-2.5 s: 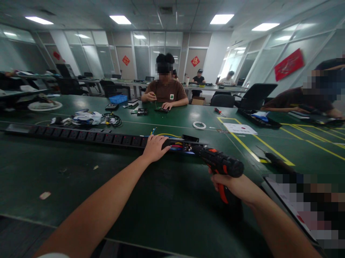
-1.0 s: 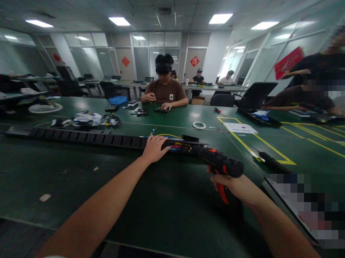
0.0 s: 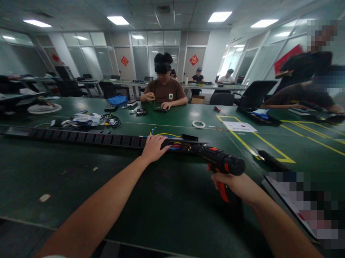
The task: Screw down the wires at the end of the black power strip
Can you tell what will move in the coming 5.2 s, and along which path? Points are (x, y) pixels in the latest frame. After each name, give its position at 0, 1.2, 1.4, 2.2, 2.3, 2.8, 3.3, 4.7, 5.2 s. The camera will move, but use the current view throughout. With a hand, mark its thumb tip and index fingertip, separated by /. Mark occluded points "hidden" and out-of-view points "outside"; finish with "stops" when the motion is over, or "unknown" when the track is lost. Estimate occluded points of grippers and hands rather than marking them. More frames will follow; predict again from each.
right hand: (211, 177)/(208, 171) (208, 176)/(206, 170) (207, 176)/(205, 170) (207, 177)/(206, 173) (207, 177)/(206, 173) (207, 176)/(207, 173) (209, 177)/(206, 170) (206, 175)/(203, 169) (204, 174)/(204, 169)

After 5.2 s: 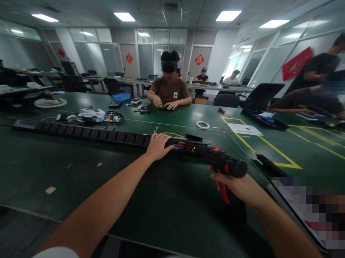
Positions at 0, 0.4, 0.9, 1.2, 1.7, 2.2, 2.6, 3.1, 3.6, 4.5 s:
black and orange cordless drill: (226, 168) (226, 170) (226, 169) (227, 169) (227, 170) (227, 165) (222, 160) (223, 161) (226, 169) (227, 169)
right hand: (210, 175)/(209, 170) (211, 177)/(211, 173) (211, 177)/(212, 175) (212, 178)/(212, 176) (212, 178)/(211, 175) (208, 172)/(210, 171) (205, 167)/(212, 173) (208, 171)/(210, 172) (212, 177)/(212, 174) (213, 177)/(212, 173)

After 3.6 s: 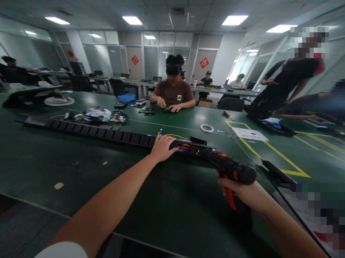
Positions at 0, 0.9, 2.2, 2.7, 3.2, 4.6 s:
black and orange cordless drill: (232, 173) (233, 174) (246, 179) stops
left hand: (178, 147)/(176, 140) (178, 147)/(176, 140) (200, 152)/(195, 153) (201, 154)/(194, 150) (195, 152)/(194, 150) (195, 147)/(196, 150)
right hand: (217, 181)/(218, 178) (218, 181)/(217, 177) (229, 184)/(224, 177) (232, 185)/(226, 178) stops

